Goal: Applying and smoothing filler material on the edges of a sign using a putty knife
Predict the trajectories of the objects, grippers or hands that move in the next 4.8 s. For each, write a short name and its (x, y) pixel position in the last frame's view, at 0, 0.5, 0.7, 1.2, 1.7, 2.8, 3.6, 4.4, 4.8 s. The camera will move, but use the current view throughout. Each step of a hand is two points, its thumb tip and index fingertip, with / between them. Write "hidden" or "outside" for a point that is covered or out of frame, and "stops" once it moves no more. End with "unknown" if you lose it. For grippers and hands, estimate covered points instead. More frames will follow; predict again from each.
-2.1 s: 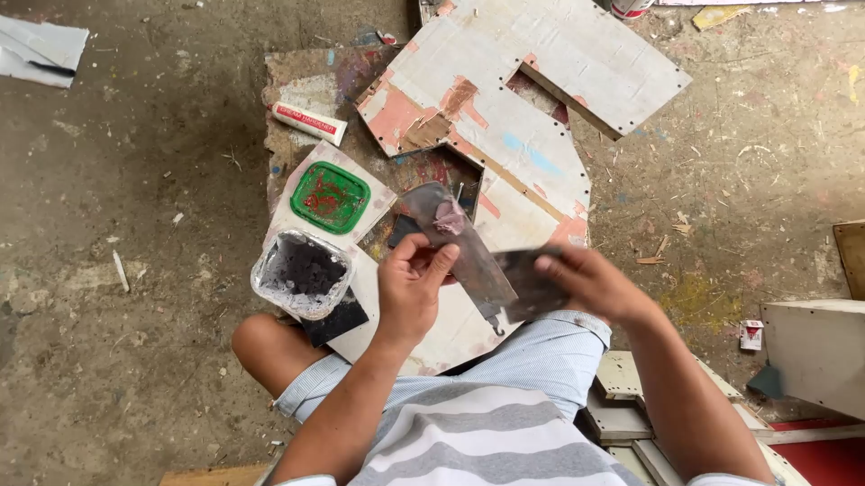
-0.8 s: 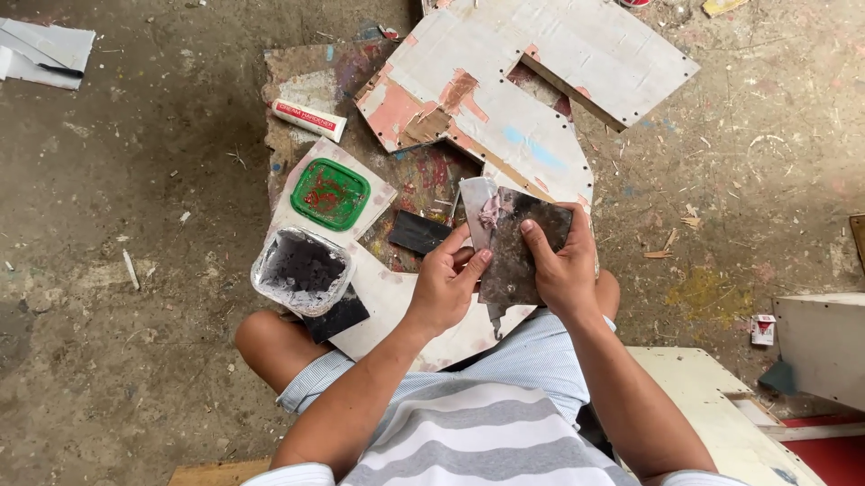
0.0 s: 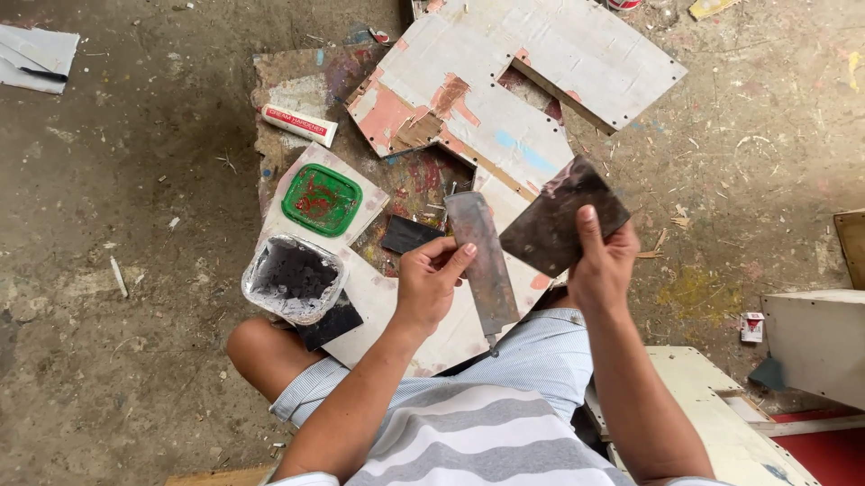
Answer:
long narrow metal blade with hooked end: (482, 262) (470, 246) (466, 247) (458, 235) (456, 236) (474, 257) (501, 256) (479, 277) (479, 261)
wide dark rectangular putty scraper: (564, 217) (541, 247) (531, 227) (476, 247) (477, 250) (540, 216) (544, 258) (568, 205) (596, 219)
left hand: (474, 248)/(475, 245) (447, 238)/(451, 245) (466, 245)/(451, 231) (463, 255)/(451, 223) (459, 255)/(445, 223) (476, 265)/(470, 229) (497, 275)/(495, 245) (489, 276)/(493, 280) (469, 243)/(473, 258)
right hand: (592, 205)/(586, 208) (539, 243)/(533, 242) (538, 243)/(528, 213) (487, 266)/(471, 242) (487, 263)/(469, 242) (550, 246)/(518, 240) (566, 236)/(565, 245) (587, 201)/(596, 183) (616, 210)/(621, 191)

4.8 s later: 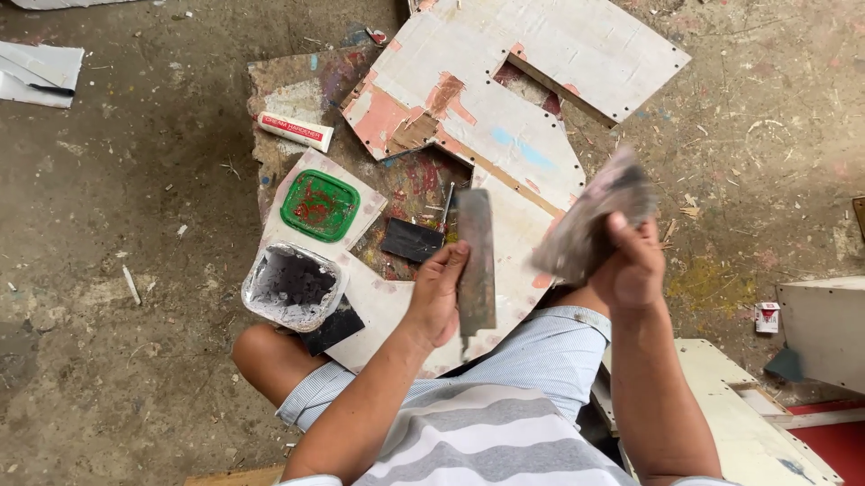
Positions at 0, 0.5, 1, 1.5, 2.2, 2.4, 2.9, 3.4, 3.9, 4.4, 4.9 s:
long narrow metal blade with hooked end: (476, 263) (497, 252) (463, 214) (399, 208) (449, 227) (448, 225) (460, 264) (430, 287) stops
wide dark rectangular putty scraper: (592, 219) (546, 227) (546, 249) (630, 219) (512, 285) (503, 284) (574, 266) (614, 252) (510, 183) (491, 169) (511, 156)
left hand: (465, 245)/(469, 261) (498, 253)/(495, 263) (462, 220)/(464, 234) (402, 214)/(394, 224) (457, 242)/(455, 236) (467, 250)/(464, 236) (459, 279)/(460, 268) (423, 284)/(430, 272) stops
right hand: (613, 209)/(617, 189) (542, 240)/(532, 236) (553, 242)/(548, 269) (653, 214)/(655, 202) (514, 250)/(512, 257) (505, 240)/(504, 250) (600, 224)/(586, 229) (630, 249)/(625, 219) (520, 191)/(499, 179) (497, 168)/(481, 173) (504, 178)/(483, 178)

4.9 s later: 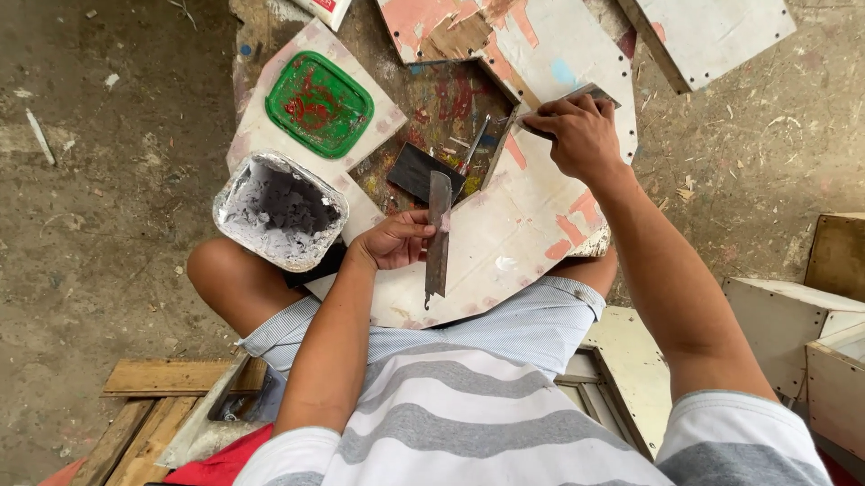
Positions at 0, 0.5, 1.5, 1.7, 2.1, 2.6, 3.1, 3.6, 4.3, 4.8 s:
wide dark rectangular putty scraper: (570, 105) (572, 100) (577, 150) (570, 150) (555, 156) (589, 180) (538, 173) (666, 178) (674, 185) (648, 170)
right hand: (553, 130)/(527, 123) (559, 133)/(528, 127) (583, 158)/(575, 145) (579, 160)/(570, 145) (556, 169)/(557, 150) (597, 165)/(591, 163) (552, 149)/(552, 152) (667, 167)/(668, 153) (667, 194)/(662, 168) (644, 175)/(636, 149)

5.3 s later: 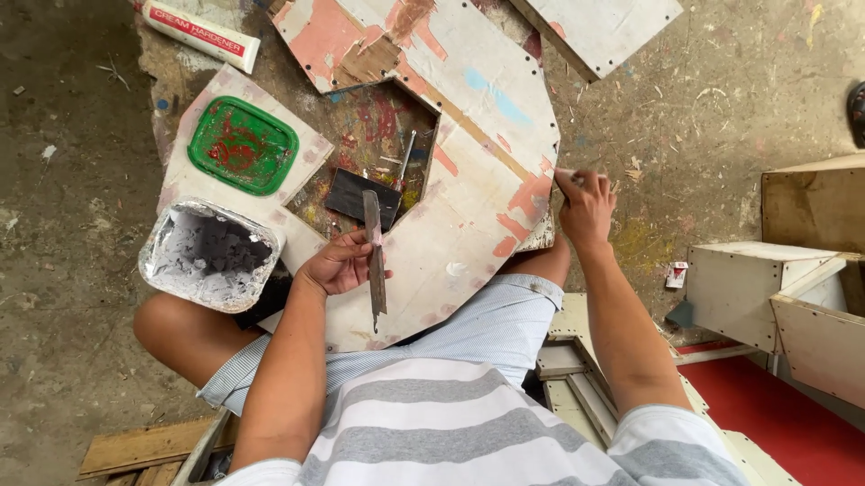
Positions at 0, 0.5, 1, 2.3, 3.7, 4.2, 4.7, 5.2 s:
long narrow metal blade with hooked end: (374, 254) (376, 253) (375, 255) (376, 254) (434, 240) (409, 208) (426, 213) (456, 230)
wide dark rectangular putty scraper: (569, 182) (569, 154) (566, 159) (568, 157) (479, 250) (550, 251) (490, 273) (525, 267)
left hand: (370, 248)/(378, 238) (372, 249)/(380, 237) (371, 250)/(380, 240) (372, 249)/(381, 236) (421, 229)/(414, 223) (388, 207)/(383, 208) (425, 230)/(419, 231) (431, 236)/(451, 225)
right hand: (570, 193)/(555, 174) (576, 171)/(565, 149) (578, 167)/(558, 157) (581, 166)/(556, 156) (478, 241)/(462, 250) (572, 220)/(567, 221) (499, 242)/(494, 239) (533, 239)/(527, 229)

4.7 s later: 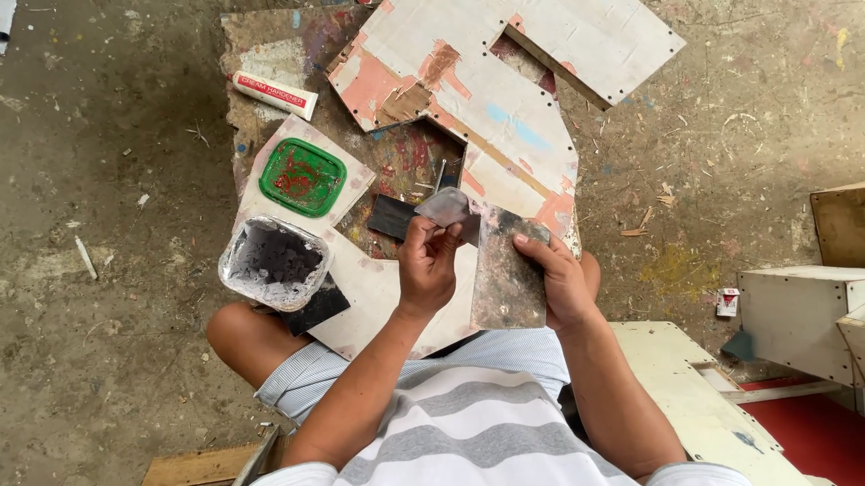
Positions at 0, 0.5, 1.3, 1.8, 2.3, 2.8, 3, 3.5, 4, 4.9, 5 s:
long narrow metal blade with hooked end: (453, 213) (479, 229) (429, 267) stops
wide dark rectangular putty scraper: (512, 267) (545, 262) (594, 149) (582, 151) (581, 159) (583, 148) (586, 157) (585, 134) (592, 136) (473, 135) (467, 135)
left hand: (453, 228)/(447, 229) (458, 236)/(475, 225) (423, 255)/(427, 244) stops
right hand: (518, 238)/(515, 236) (550, 235)/(544, 228) (600, 154)/(580, 143) (594, 158)/(572, 149) (600, 163)/(570, 157) (601, 152)/(571, 148) (604, 161)/(573, 155) (586, 139)/(579, 111) (588, 142)/(564, 136) (483, 137)/(468, 131) (476, 137)/(462, 130)

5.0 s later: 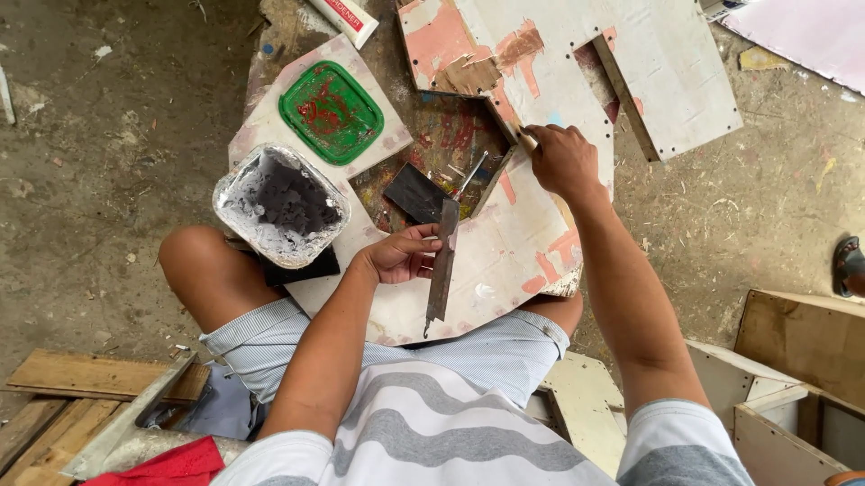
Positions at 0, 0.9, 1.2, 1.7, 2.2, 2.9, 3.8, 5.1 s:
long narrow metal blade with hooked end: (442, 261) (442, 261) (442, 261) (440, 259) (441, 260) (472, 270) (461, 229) (496, 270)
wide dark rectangular putty scraper: (528, 139) (535, 138) (532, 128) (540, 141) (581, 167) (542, 291) (549, 342) (535, 295)
left hand: (440, 244)/(446, 237) (440, 244)/(444, 238) (440, 243)/(444, 237) (438, 242)/(444, 235) (438, 243)/(444, 235) (462, 258)/(465, 245) (435, 209)/(436, 216) (490, 244)/(490, 251)
right hand: (539, 146)/(524, 131) (545, 146)/(526, 134) (541, 133)/(517, 124) (547, 148)/(523, 138) (601, 172)/(569, 159) (549, 291)/(547, 262) (555, 308)/(531, 321) (529, 319)/(516, 285)

